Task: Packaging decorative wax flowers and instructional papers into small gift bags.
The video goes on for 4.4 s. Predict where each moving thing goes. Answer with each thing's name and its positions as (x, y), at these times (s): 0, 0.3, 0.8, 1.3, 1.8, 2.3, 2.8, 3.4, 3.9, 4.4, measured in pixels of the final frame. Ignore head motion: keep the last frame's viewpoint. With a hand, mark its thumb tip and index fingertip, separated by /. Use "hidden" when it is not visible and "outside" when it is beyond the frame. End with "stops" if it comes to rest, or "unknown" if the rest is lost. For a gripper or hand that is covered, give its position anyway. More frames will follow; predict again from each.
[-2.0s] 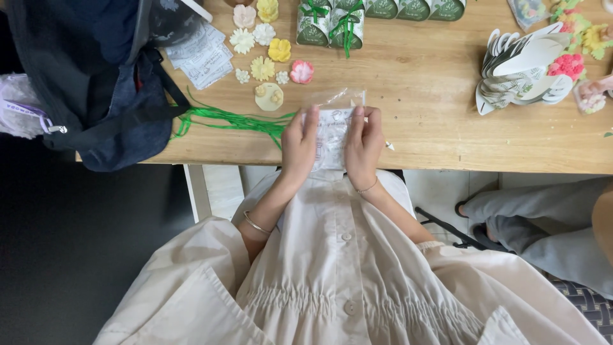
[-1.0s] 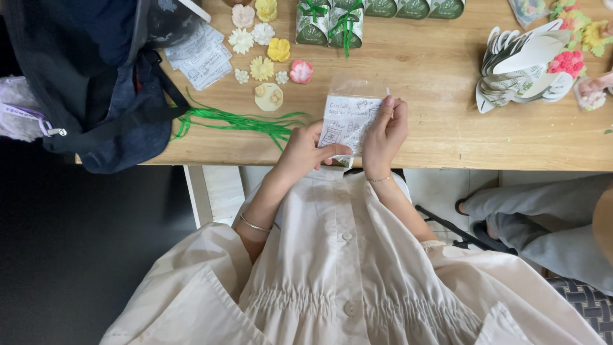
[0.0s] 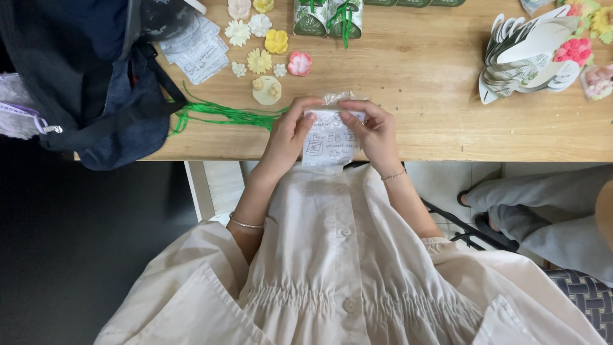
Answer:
clear plastic bag with printed paper: (330, 134) (329, 132) (334, 117) (379, 115) (344, 138) (264, 102) (196, 57) (190, 63) (197, 35) (197, 35)
green and white paper gift box: (339, 144) (339, 144) (339, 144) (339, 144) (339, 144) (339, 144) (339, 144) (339, 144) (349, 129) (536, 44)
left hand: (316, 115)/(314, 98) (325, 126)/(323, 108) (318, 110)/(313, 109) (321, 103)/(325, 110) (339, 119)/(322, 85) (249, 107)/(234, 88) (187, 51)/(170, 48) (180, 62)/(150, 63) (309, 131)/(301, 114) (308, 129)/(308, 121)
right hand: (343, 116)/(342, 103) (343, 121)/(342, 110) (355, 113)/(356, 111) (403, 100)/(404, 105) (367, 119)/(371, 122) (338, 126)/(340, 121) (336, 135)/(332, 133) (389, 124)/(386, 120) (360, 157)/(353, 140) (513, 97)/(516, 94)

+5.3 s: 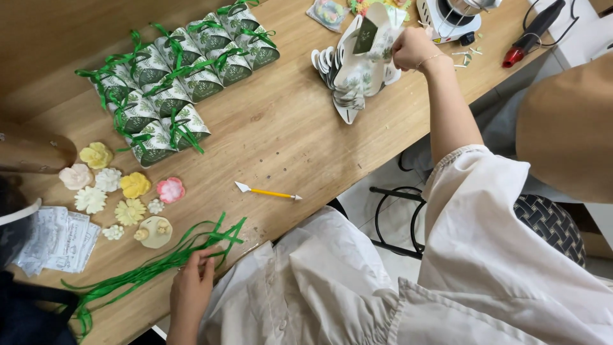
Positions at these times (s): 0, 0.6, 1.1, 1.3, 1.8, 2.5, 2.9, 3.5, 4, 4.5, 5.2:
green and white paper gift box: (375, 43) (362, 53) (359, 51) (350, 46) (341, 59) stops
green and white paper gift box: (187, 127) (187, 127) (187, 127) (187, 127) (197, 132) (218, 212) (228, 210) (230, 212) (232, 214) (241, 223) (235, 207)
green ribbon: (180, 128) (180, 128) (180, 128) (180, 128) (194, 130) (216, 207) (226, 200) (220, 196) (224, 190) (228, 190) (263, 155)
left hand: (211, 259)/(207, 254) (211, 259)/(209, 253) (212, 259)/(208, 253) (211, 256)/(208, 251) (222, 253)/(220, 247) (227, 221)/(198, 200) (239, 220)/(217, 205) (239, 217)/(218, 205) (244, 215)/(230, 205) (244, 224)/(235, 216) (244, 215)/(219, 199)
right hand: (399, 57)/(396, 63) (370, 75)/(368, 72) (338, 88)/(350, 65) (331, 82)/(338, 67) (202, 136)/(197, 121) (223, 206)/(216, 201) (235, 196)/(228, 192) (233, 199)/(231, 187) (227, 200)/(234, 193) (233, 199)/(235, 192) (278, 145)/(272, 148)

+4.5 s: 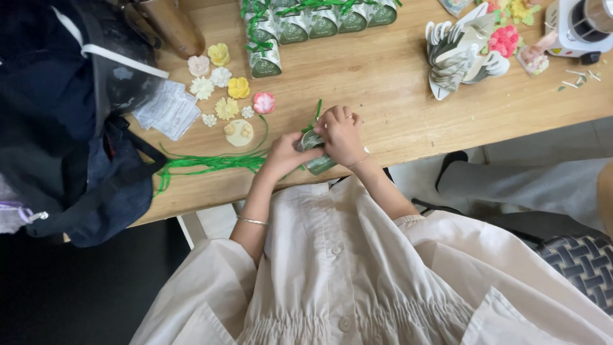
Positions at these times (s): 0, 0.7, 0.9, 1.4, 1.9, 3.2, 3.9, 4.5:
green and white paper gift box: (315, 152) (312, 138) (308, 147) (308, 147) (308, 147) (311, 141) stops
green ribbon: (315, 118) (381, 86) (359, 109) (278, 174) (228, 172) (219, 159) hidden hidden
left hand: (320, 153)/(311, 144) (317, 149)/(300, 126) (320, 145)/(295, 108) (270, 175)/(272, 168) (181, 173)/(176, 176) (307, 141)/(301, 143) stops
right hand: (317, 127)/(321, 121) (402, 80)/(394, 82) (351, 112)/(351, 115) (288, 154)/(285, 154) (268, 166)/(269, 164) (315, 132)/(321, 135) (317, 132)/(325, 135) (323, 138)/(325, 137)

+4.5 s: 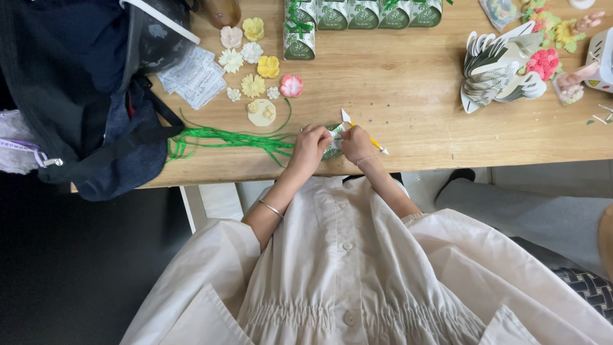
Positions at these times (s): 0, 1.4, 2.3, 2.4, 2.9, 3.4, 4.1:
clear plastic bag with printed paper: hidden (330, 136) (333, 135) (333, 131) (326, 116) (320, 127) (315, 124)
white star-shaped wax ornament: hidden hidden (333, 135) (333, 131) (325, 116) (322, 129) (325, 124)
left hand: (331, 140)/(326, 139) (326, 153)/(315, 122) (321, 157)/(310, 116) (320, 148)/(300, 112) (323, 122)/(321, 113) (310, 121)/(306, 114) (305, 119)/(290, 103)
right hand: (344, 136)/(346, 136) (345, 123)/(344, 117) (333, 135)/(345, 127) (339, 127)/(347, 119) (337, 123)/(332, 100) (338, 132)/(332, 116) (347, 123)/(354, 112)

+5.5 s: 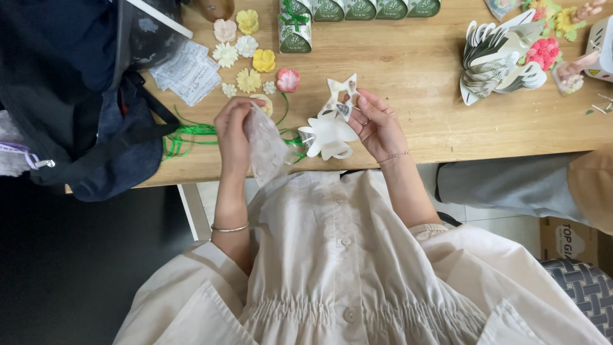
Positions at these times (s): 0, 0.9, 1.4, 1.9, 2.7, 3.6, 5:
clear plastic bag with printed paper: (265, 146) (310, 163) (311, 174) (306, 178) (317, 164) (321, 167) (306, 176)
white star-shaped wax ornament: (341, 98) (334, 98) (333, 109) (332, 110) (342, 104) (329, 105) (326, 106)
left hand: (247, 104)/(258, 106) (335, 122)/(314, 88) (320, 109)/(320, 128) (311, 101)/(327, 131) (344, 125)/(335, 82) (332, 111)/(326, 101) (328, 125)/(314, 92)
right hand: (364, 100)/(356, 91) (367, 96)/(349, 84) (341, 108)/(333, 96) (351, 101)/(327, 88) (364, 101)/(353, 87) (339, 110)/(339, 97) (351, 98)/(335, 95)

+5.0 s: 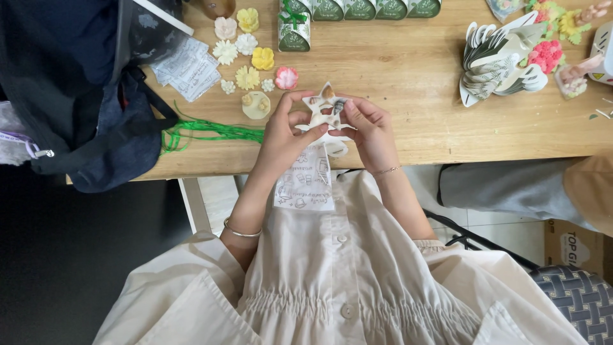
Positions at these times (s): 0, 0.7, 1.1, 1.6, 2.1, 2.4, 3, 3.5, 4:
clear plastic bag with printed paper: (305, 179) (266, 161) (246, 149) (250, 163) (302, 140) (307, 140) (304, 135) (291, 142) (269, 138)
white star-shaped wax ornament: (326, 110) (254, 106) (224, 114) (233, 117) (227, 114) stops
left hand: (328, 129)/(314, 96) (266, 119)/(244, 100) (235, 122)/(213, 113) (247, 127)/(221, 119) (272, 113)/(263, 105) (297, 127)/(291, 130) (266, 110)/(260, 98) (273, 114)/(270, 120) (243, 118)/(236, 118)
right hand: (351, 103)/(336, 99) (348, 118)/(337, 112) (350, 130)/(341, 126) (346, 139)/(337, 134) (304, 141)/(305, 134) (316, 136)/(319, 125) (323, 130)/(317, 135) (300, 142)/(295, 142) (303, 144)/(298, 141)

